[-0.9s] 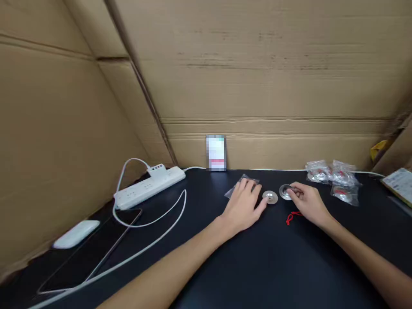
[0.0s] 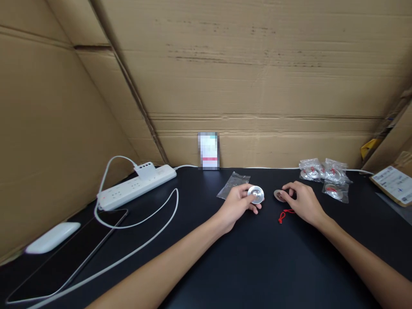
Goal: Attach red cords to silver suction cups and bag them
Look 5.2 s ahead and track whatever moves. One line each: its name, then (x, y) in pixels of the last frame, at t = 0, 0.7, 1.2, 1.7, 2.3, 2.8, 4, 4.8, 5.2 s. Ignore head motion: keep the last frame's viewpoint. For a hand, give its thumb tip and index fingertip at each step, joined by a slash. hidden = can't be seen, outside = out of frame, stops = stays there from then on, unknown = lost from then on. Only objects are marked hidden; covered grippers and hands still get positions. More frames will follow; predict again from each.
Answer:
silver suction cup: (256, 195) (256, 194) (262, 198) (265, 198) (268, 197) (271, 197) (267, 203) (269, 198) (268, 199)
red cord: (285, 215) (280, 215) (278, 200) (274, 195) (276, 198) (277, 195) (271, 202) (265, 197) (266, 199)
left hand: (262, 195)/(262, 193) (263, 196)/(264, 195) (270, 201)/(271, 196) (274, 203)/(277, 196) (277, 205)/(280, 193) (280, 207)/(282, 193) (271, 199)/(272, 198) (264, 196)/(259, 196) (263, 193)/(262, 191)
right hand: (283, 191)/(282, 191) (280, 219)/(279, 220) (277, 194)/(277, 195) (272, 198)/(277, 198) (272, 199)/(268, 198) (275, 197)/(272, 200) (268, 201)/(267, 202) (267, 207)/(266, 190) (268, 207)/(265, 189)

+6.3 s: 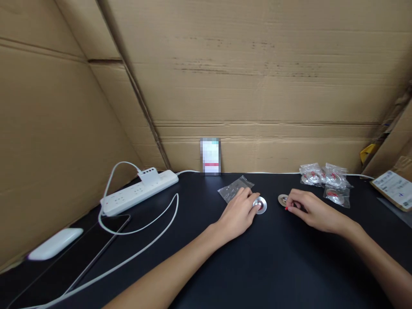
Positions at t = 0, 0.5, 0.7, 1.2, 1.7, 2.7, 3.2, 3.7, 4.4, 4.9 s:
silver suction cup: (285, 200) (281, 201) (275, 201) (265, 199) (265, 199) (271, 201) stops
red cord: (288, 208) (281, 200) (275, 200) (286, 190) (276, 198) (282, 204) hidden hidden (269, 203) (274, 206)
left hand: (258, 204)/(262, 198) (261, 201)/(263, 192) (271, 203)/(273, 195) (264, 200)/(265, 200) (267, 200)/(269, 201) (275, 205)/(277, 205) (276, 207)/(279, 207) (273, 206)/(273, 209) (271, 206)/(274, 207) (271, 206)/(271, 208)
right hand: (288, 206)/(289, 211) (284, 198)/(283, 204) (279, 199)/(277, 203) (287, 190)/(285, 191) (274, 201)/(276, 197) (276, 203)/(273, 207) (277, 206)/(271, 209) (276, 208)/(268, 213) (271, 206)/(270, 207) (268, 214)/(272, 194)

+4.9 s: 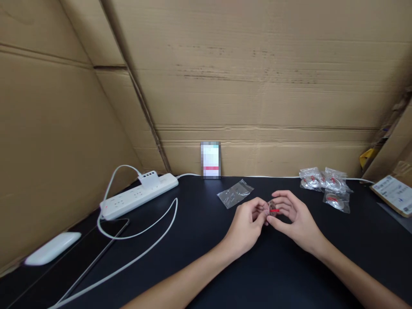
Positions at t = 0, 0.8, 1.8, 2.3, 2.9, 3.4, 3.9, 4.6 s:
silver suction cup: hidden (259, 210) (259, 200) (265, 209) (268, 204) (267, 204) (271, 206) (266, 244)
silver suction cup: (271, 209) (281, 200) (280, 201) (268, 203) (269, 203) (268, 204) (272, 205) (266, 244)
red cord: (274, 211) (279, 200) (279, 201) (276, 197) (279, 196) (272, 206) (271, 206) (266, 241)
left hand: (271, 211)/(272, 214) (257, 206)/(261, 193) (265, 201)/(265, 198) (263, 195)/(272, 205) (269, 200)/(272, 199) (267, 202)/(270, 195) (273, 210)/(272, 191) (259, 251)/(276, 217)
right hand: (268, 219)/(272, 199) (280, 200)/(281, 197) (285, 193)/(279, 196) (274, 215)/(268, 199) (274, 214)/(270, 198) (278, 209)/(274, 198) (281, 209)/(276, 203) (274, 248)/(263, 243)

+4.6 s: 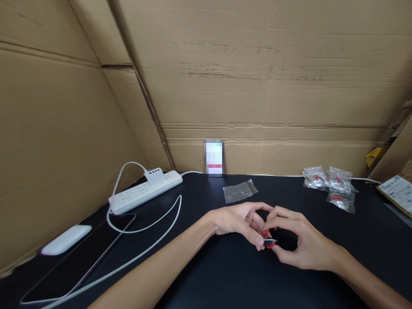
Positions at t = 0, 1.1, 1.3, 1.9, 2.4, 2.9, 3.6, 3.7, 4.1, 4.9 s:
silver suction cup: (268, 242) (272, 209) (276, 200) (276, 199) (278, 197) (273, 202) (268, 208) (266, 206) (264, 207) (271, 214)
silver suction cup: (269, 242) (272, 209) (276, 200) (276, 199) (278, 197) (273, 202) (268, 208) (266, 206) (264, 207) (271, 214)
red cord: (268, 239) (277, 211) (280, 203) (281, 202) (283, 200) (277, 205) (276, 208) (275, 207) (268, 209) (273, 213)
clear zip bag: (240, 191) (240, 191) (244, 190) (251, 196) (258, 200) (263, 207) (269, 213) (268, 212) (267, 209) (274, 207)
left hand: (262, 248)/(279, 216) (263, 193)/(268, 194) (245, 188)/(241, 181) (249, 195)/(246, 194) (259, 199)/(254, 198) (267, 202)/(264, 198) (278, 212)/(278, 203) (275, 207)/(274, 197) (272, 205)/(271, 198) (270, 197)/(269, 201)
right hand: (276, 246)/(265, 241) (279, 212)/(279, 211) (282, 203)/(282, 204) (281, 201)/(281, 202) (282, 199)/(283, 202) (279, 207)/(280, 205) (276, 213)/(276, 208) (278, 208)/(277, 205) (274, 211)/(272, 209) (282, 201)/(281, 205)

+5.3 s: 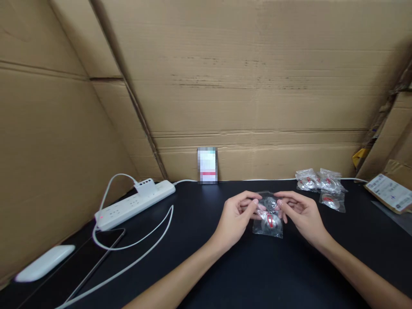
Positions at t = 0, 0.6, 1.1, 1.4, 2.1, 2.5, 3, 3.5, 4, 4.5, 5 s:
silver suction cup: (269, 221) (268, 220) (265, 218) (269, 223) (267, 231) (264, 230) (266, 222) (237, 197) (236, 189) (237, 184) (237, 184)
silver suction cup: (269, 221) (268, 220) (265, 218) (269, 223) (267, 231) (264, 230) (266, 222) (237, 197) (236, 189) (237, 184) (237, 184)
red cord: (270, 221) (270, 221) (267, 219) (268, 224) (269, 231) (266, 230) (264, 220) (237, 196) (238, 188) (238, 183) (238, 183)
clear zip bag: (268, 215) (268, 217) (265, 215) (269, 221) (267, 228) (264, 226) (266, 218) (237, 194) (236, 187) (238, 183) (238, 183)
bagged suction cups with red cord: (306, 178) (306, 178) (306, 178) (306, 178) (306, 178) (306, 178) (306, 178) (306, 178) (306, 178) (306, 178) (311, 184)
left hand: (262, 200)/(263, 200) (260, 200)/(263, 203) (260, 201)/(259, 200) (267, 210)/(267, 198) (265, 213)/(264, 222) (257, 210)/(260, 218) (267, 224)/(267, 216) (237, 190)/(234, 188) (245, 204)/(244, 191) (247, 201)/(242, 185) (245, 200)/(242, 185)
right hand: (278, 202)/(274, 197) (282, 204)/(275, 205) (276, 205)/(274, 198) (272, 212)/(272, 218) (270, 216)/(269, 220) (271, 211)/(272, 216) (275, 207)/(273, 210) (276, 202)/(275, 203) (276, 203)/(275, 205) (307, 189)/(307, 180) (310, 188)/(310, 185)

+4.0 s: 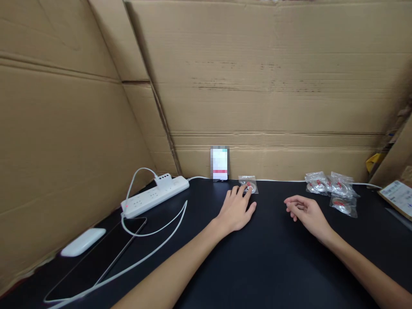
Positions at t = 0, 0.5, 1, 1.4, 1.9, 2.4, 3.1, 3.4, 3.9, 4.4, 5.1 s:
bagged suction cups with red cord: (316, 180) (316, 180) (322, 186) (279, 197) (274, 208) (277, 212) (264, 203) (265, 203) (265, 203) (265, 203) (269, 205)
bagged suction cups with red cord: (317, 188) (317, 188) (317, 188) (317, 188) (317, 188) (317, 188) (309, 185) (292, 188) (283, 187) stops
bagged suction cups with red cord: (342, 188) (342, 188) (342, 188) (342, 188) (342, 188) (342, 188) (341, 184) (315, 181) (302, 181) (310, 188) (315, 191)
bagged suction cups with red cord: hidden hidden hidden (326, 182) (326, 182) (326, 182) (325, 180) (303, 180) (294, 181) (299, 182) (299, 182)
bagged suction cups with red cord: hidden hidden hidden hidden hidden hidden hidden (332, 185) (330, 184) (326, 182) (323, 184)
left hand: (256, 202)/(254, 189) (256, 199)/(252, 184) (255, 198)/(252, 183) (276, 203)/(279, 196) (279, 204)/(279, 209) (285, 219)/(287, 214) (269, 203)/(266, 206) (269, 202)/(266, 206) (270, 204)/(267, 206) (269, 203)/(266, 206) (279, 210)/(278, 204)
right hand: (286, 202)/(284, 204) (316, 191)/(316, 182) (320, 190)/(320, 187) (293, 201)/(287, 197) (283, 210)/(278, 201) (284, 209)/(284, 207) (313, 190)/(319, 179) (294, 193)/(297, 183) (286, 194)/(290, 181) (311, 186)/(316, 180) (273, 214)/(264, 203)

